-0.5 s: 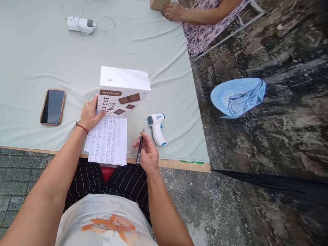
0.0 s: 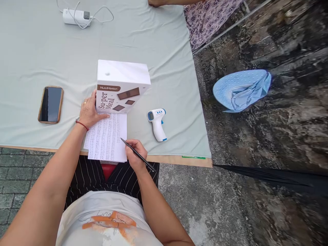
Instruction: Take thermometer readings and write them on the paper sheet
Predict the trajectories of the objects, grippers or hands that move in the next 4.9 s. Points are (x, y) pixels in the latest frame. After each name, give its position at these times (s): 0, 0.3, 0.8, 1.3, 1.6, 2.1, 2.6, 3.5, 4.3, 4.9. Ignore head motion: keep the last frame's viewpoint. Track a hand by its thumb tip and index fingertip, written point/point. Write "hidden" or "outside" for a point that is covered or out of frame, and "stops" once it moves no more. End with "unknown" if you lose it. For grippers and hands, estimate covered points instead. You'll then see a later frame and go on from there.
white Super Meal box: (121, 87) (121, 87) (121, 87) (121, 87) (121, 87) (121, 87) (121, 87) (119, 89) (75, 71) (76, 72)
black pen: (138, 155) (140, 153) (136, 153) (138, 153) (137, 152) (139, 153) (137, 153) (130, 160) (121, 115) (127, 102)
handwritten paper sheets: (107, 137) (107, 137) (107, 137) (107, 137) (107, 137) (107, 137) (107, 137) (107, 137) (106, 135) (118, 122)
left hand: (109, 117)/(100, 92) (109, 117)/(99, 91) (110, 118)/(100, 91) (109, 118)/(100, 91) (110, 117)/(101, 91) (109, 117)/(100, 90) (109, 117)/(100, 91) (107, 110)/(99, 91) (85, 96)/(72, 87) (87, 97)/(75, 89)
right hand: (127, 146)/(125, 142) (124, 146)/(124, 147) (123, 146)/(122, 149) (124, 146)/(123, 148) (123, 146)/(123, 149) (125, 146)/(124, 148) (124, 147)/(124, 149) (123, 150)/(121, 146) (118, 113)/(116, 111) (124, 101)/(124, 98)

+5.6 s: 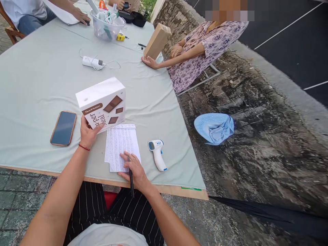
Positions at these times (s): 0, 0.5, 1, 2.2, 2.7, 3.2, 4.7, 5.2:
white Super Meal box: (102, 105) (102, 106) (102, 105) (96, 104) (96, 104) (94, 100) hidden (123, 107)
black pen: (131, 176) (128, 174) (132, 178) (142, 174) (136, 179) (127, 178) (137, 148) (130, 151)
left hand: (104, 125)/(91, 113) (103, 125)/(91, 113) (100, 122)/(83, 108) (113, 157)/(101, 140) (101, 140)/(82, 126) (96, 116)/(80, 105) unknown
right hand: (119, 172)/(122, 169) (116, 168)/(117, 165) (118, 167)/(119, 164) (126, 163)/(129, 159) (123, 167)/(124, 164) (115, 167)/(115, 164) (133, 140)/(127, 140) (150, 151)/(157, 148)

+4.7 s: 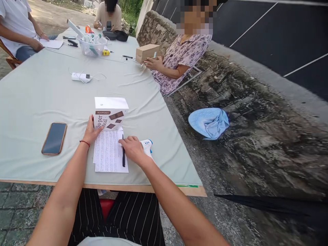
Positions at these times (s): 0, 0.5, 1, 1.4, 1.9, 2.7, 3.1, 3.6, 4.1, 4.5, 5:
white and blue infrared thermometer: (147, 147) (144, 150) (128, 141) (114, 133) (119, 135) (145, 144) (142, 143) (146, 147) stops
black pen: (124, 151) (116, 154) (116, 154) (116, 154) (116, 154) (116, 154) (116, 154) (117, 153) (145, 167) (139, 164) (137, 165)
right hand: (125, 144)/(119, 144) (143, 154)/(150, 150) unknown

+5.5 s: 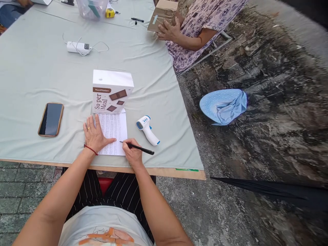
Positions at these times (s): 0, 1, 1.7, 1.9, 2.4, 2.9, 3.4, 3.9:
black pen: (137, 148) (136, 148) (137, 148) (137, 148) (137, 148) (138, 148) (131, 143) (126, 136)
left hand: (114, 140)/(96, 115) (113, 139)/(95, 115) (113, 140)/(96, 115) (113, 139)/(95, 115) (114, 140)/(96, 115) (113, 140)/(96, 115) (105, 124)/(86, 105) (99, 105)/(93, 96)
right hand: (124, 143)/(123, 145) (124, 144)/(124, 146) (125, 143)/(124, 145) (125, 143)/(124, 145) (125, 144)/(125, 145) (126, 143)/(125, 145) (131, 136)/(125, 130) (141, 131)/(145, 131)

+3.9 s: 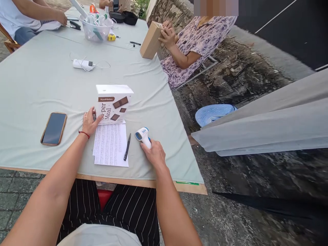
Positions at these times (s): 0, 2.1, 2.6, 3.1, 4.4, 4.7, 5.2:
white and blue infrared thermometer: (144, 138) (127, 141) (145, 141) (148, 146) stops
black pen: (127, 147) (127, 147) (127, 147) (127, 148) (138, 160) stops
left hand: (102, 115)/(96, 106) (102, 116)/(98, 107) (103, 117)/(99, 109) (106, 125)/(99, 109) stops
right hand: (142, 142)/(146, 142) (127, 144)/(118, 146) (141, 146)/(148, 142) (132, 145)/(125, 141) (124, 155)/(124, 157) stops

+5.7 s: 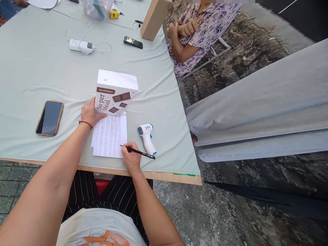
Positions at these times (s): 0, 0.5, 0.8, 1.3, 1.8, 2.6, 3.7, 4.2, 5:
white and blue infrared thermometer: (147, 138) (147, 138) (147, 138) (147, 138) (147, 138) (143, 132) (123, 95) (122, 96) (143, 120)
black pen: (138, 152) (137, 152) (137, 152) (138, 152) (137, 156) (132, 144) stops
left hand: (105, 115)/(98, 98) (105, 116)/(98, 98) (105, 115)/(98, 98) (105, 116)/(98, 99) (104, 112)/(96, 97) (96, 103)/(94, 100) (96, 104)/(93, 99) (97, 103)/(94, 100) (100, 106)/(95, 100)
right hand: (124, 147)/(124, 149) (124, 147)/(124, 149) (124, 147)/(124, 149) (124, 147)/(125, 148) (130, 144)/(128, 141) (139, 135)/(143, 135) (120, 96)/(117, 102) (117, 98)/(114, 101) (136, 125)/(135, 128)

